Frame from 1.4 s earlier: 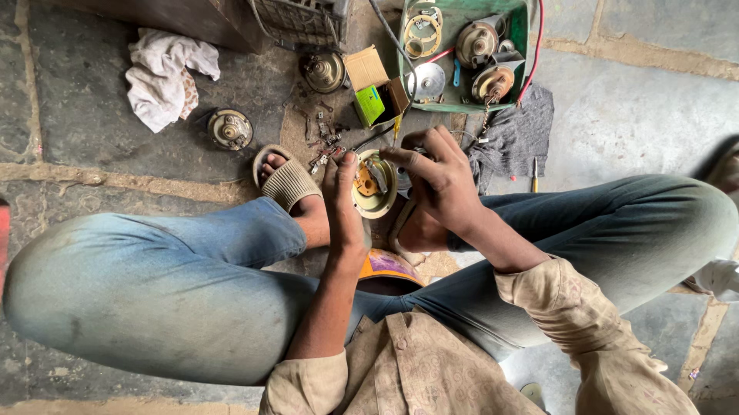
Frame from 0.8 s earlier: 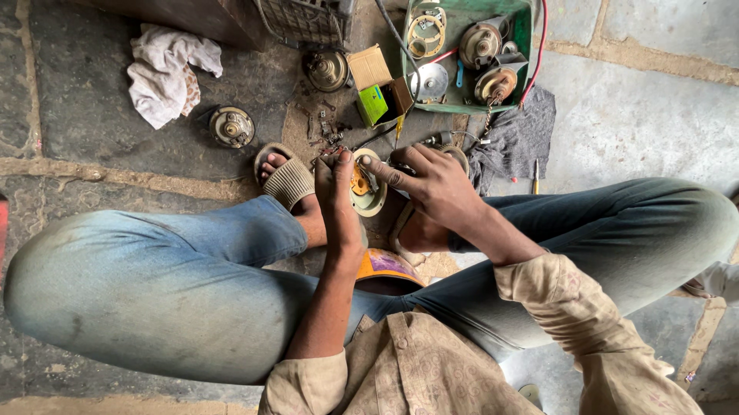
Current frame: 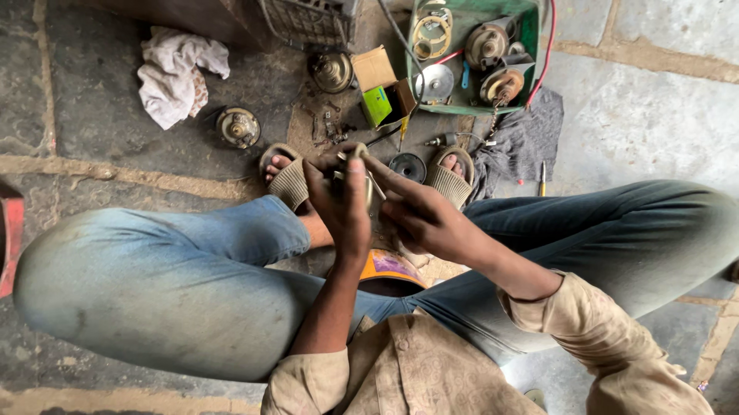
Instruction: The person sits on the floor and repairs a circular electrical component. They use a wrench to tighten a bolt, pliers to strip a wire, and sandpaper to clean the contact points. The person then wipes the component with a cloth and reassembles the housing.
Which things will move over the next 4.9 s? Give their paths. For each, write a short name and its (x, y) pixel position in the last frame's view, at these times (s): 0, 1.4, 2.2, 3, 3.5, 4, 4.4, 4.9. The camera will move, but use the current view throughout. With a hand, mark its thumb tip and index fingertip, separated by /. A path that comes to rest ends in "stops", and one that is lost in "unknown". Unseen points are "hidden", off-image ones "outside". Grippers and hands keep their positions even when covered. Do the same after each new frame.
round metal horn housing: (359, 179) (359, 184) (355, 180) (356, 176) (349, 172) (355, 173) (350, 173) (347, 160)
small steel wrench: (379, 191) hidden hidden (391, 168) (389, 162) (387, 155) (385, 161) (384, 163)
left hand: (355, 165)/(344, 160) (337, 172)/(338, 173) (330, 165)/(334, 159) (326, 156)/(335, 150) (327, 158)/(331, 153) (326, 155)/(336, 144) (326, 148)/(330, 144) (321, 151)/(325, 147)
right hand: (389, 218)/(368, 160) (375, 230)/(358, 165) (388, 217)/(353, 160) (418, 215)/(366, 152) (377, 214)/(351, 145) (412, 175)/(354, 156) (409, 179)/(359, 152) (405, 222)/(363, 141)

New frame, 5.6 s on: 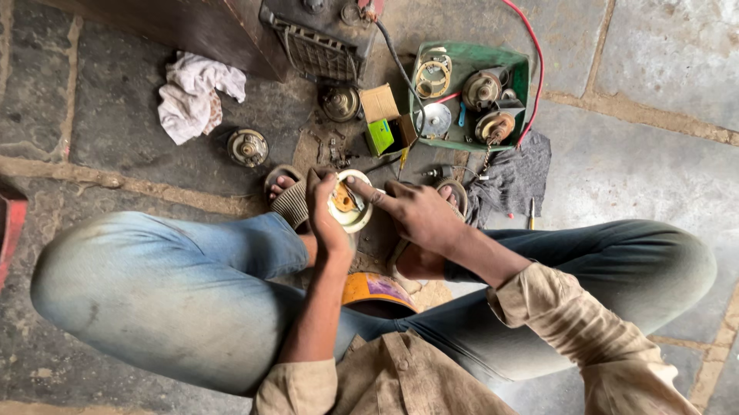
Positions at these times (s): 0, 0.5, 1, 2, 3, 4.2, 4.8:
small steel wrench: (382, 191) hidden hidden hidden (385, 198) (389, 175) (389, 174)
left hand: (328, 184)/(333, 180) (320, 184)/(327, 176) (333, 182)/(339, 174) (325, 196)/(312, 178) (331, 186)/(338, 186) (322, 180)/(338, 159) (316, 178)/(338, 158)
right hand: (398, 226)/(358, 181) (404, 221)/(368, 162) (408, 212)/(364, 176) (378, 241)/(358, 184) (397, 226)/(357, 182) (397, 194)/(389, 184) (397, 191)/(387, 175)

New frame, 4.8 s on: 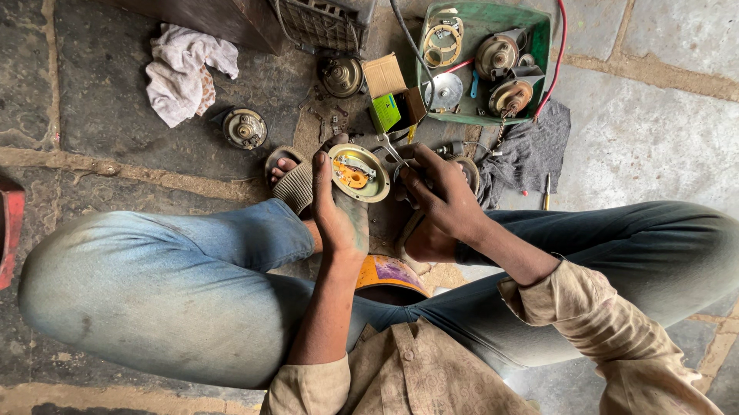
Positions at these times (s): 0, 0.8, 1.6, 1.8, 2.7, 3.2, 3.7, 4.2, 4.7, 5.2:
round metal horn housing: (358, 173) (354, 173) (366, 181) (371, 183) (365, 195) (352, 194) (358, 189) (344, 172) (344, 116) (300, 3)
small steel wrench: (396, 156) (400, 151) (395, 156) (395, 160) (389, 175) (386, 182) (380, 188) (374, 194) (368, 199) (368, 199)
red wire: (562, 46) (562, 46) (562, 46) (562, 46) (562, 46) (562, 46) (562, 46) (562, 46) (574, 2) outside
left hand: (318, 162)/(340, 139) (310, 164)/(333, 140) (325, 164)/(352, 143) (336, 167)/(356, 143) (337, 166)/(357, 158) (321, 174)/(340, 165) (331, 175)/(344, 176) (311, 164)/(339, 146) (380, 135)/(359, 101) (325, 40)/outside
right hand: (404, 174)/(393, 157) (411, 168)/(403, 155) (413, 179)/(390, 143) (413, 182)/(389, 152) (412, 205)/(370, 170) (416, 236)/(357, 173) (373, 239)/(364, 174) (396, 172)/(388, 164) (531, 75)/(538, 85) outside/(586, 13)

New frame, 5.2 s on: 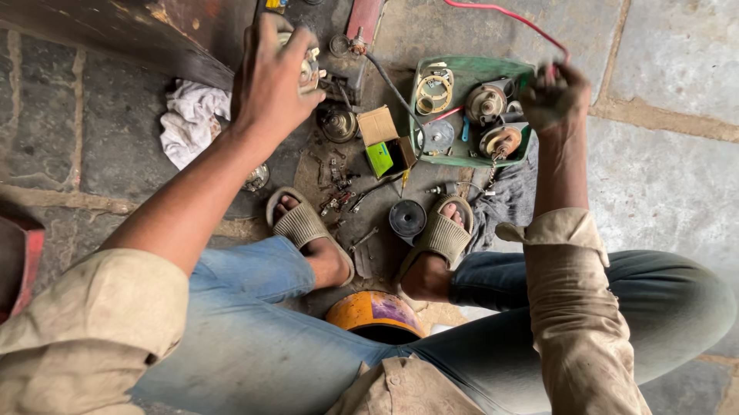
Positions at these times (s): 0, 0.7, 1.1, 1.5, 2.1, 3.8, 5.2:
round metal horn housing: (300, 63) (331, 43) (337, 46) (341, 49) (342, 49) hidden (360, 107)
red wire: (525, 21) (554, 37) (556, 45) (555, 45) (552, 31) hidden (517, 132)
left hand: (323, 94)/(310, 47) (340, 66)/(339, 12) (341, 65)/(340, 19) stops
right hand: (562, 49)/(566, 68) (390, 8)/(390, 11) (386, 15)/(386, 14) (382, 19)/(381, 22) (384, 4)/(383, 6) (520, 210)/(535, 222) (482, 201)/(524, 197)

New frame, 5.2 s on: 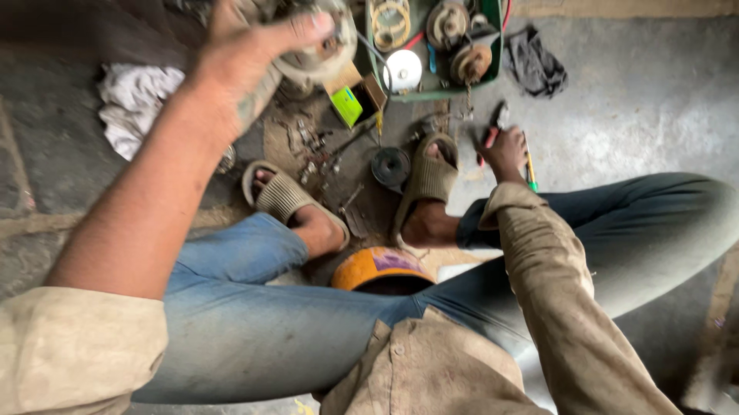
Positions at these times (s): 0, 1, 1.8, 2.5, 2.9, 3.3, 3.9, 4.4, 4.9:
round metal horn housing: (314, 44) (306, 76) (310, 77) (303, 60) (293, 56) (282, 58) (293, 67) (298, 69) (287, 59)
red-handled pliers: (494, 130) (450, 108) (382, 148) (367, 145) (359, 146) (371, 133) (370, 139) (374, 145) (360, 147)
left hand: (325, 29)/outside (338, 97)/(325, 37) (340, 109)/(335, 38) (278, 1)/(314, 2) outside outside/(316, 0) (280, 13)/(331, 12) (275, 5)/(330, 9) (255, 5)/outside
right hand: (466, 134)/(507, 119) (453, 151)/(427, 121) (387, 178)/(389, 173) (359, 183)/(363, 170) (354, 180)/(361, 170) (369, 168)/(372, 156) (371, 175)/(370, 162) (360, 181)/(361, 164) (356, 180)/(368, 152)

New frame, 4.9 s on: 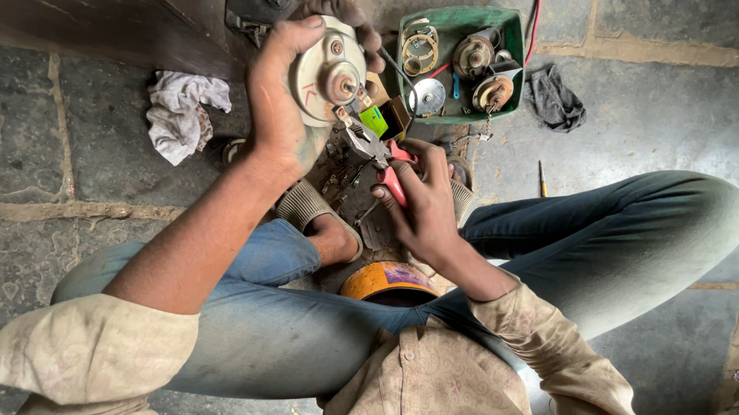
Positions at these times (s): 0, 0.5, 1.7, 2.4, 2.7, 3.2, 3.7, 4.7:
round metal horn housing: (329, 73) (330, 76) (334, 75) (333, 79) (334, 81) (342, 84) (334, 79) (340, 82)
red-handled pliers: (383, 159) (387, 156) (386, 162) (394, 161) (394, 160) (399, 162) (408, 143) (409, 143)
left hand: (308, 24)/(358, 21) (301, 31)/(347, 24) (309, 26)/(366, 26) (314, 29)/(374, 33) (317, 32)/(376, 35) (319, 32)/(375, 31) (306, 30)/(365, 26) (313, 40)/(353, 41)
right hand: (376, 190)/(390, 165) (378, 184)/(399, 168) (380, 194)/(388, 167) (390, 194)/(392, 179) (388, 193)/(396, 185) (383, 192)/(393, 190) (397, 174)/(418, 146) (401, 168)/(421, 152)

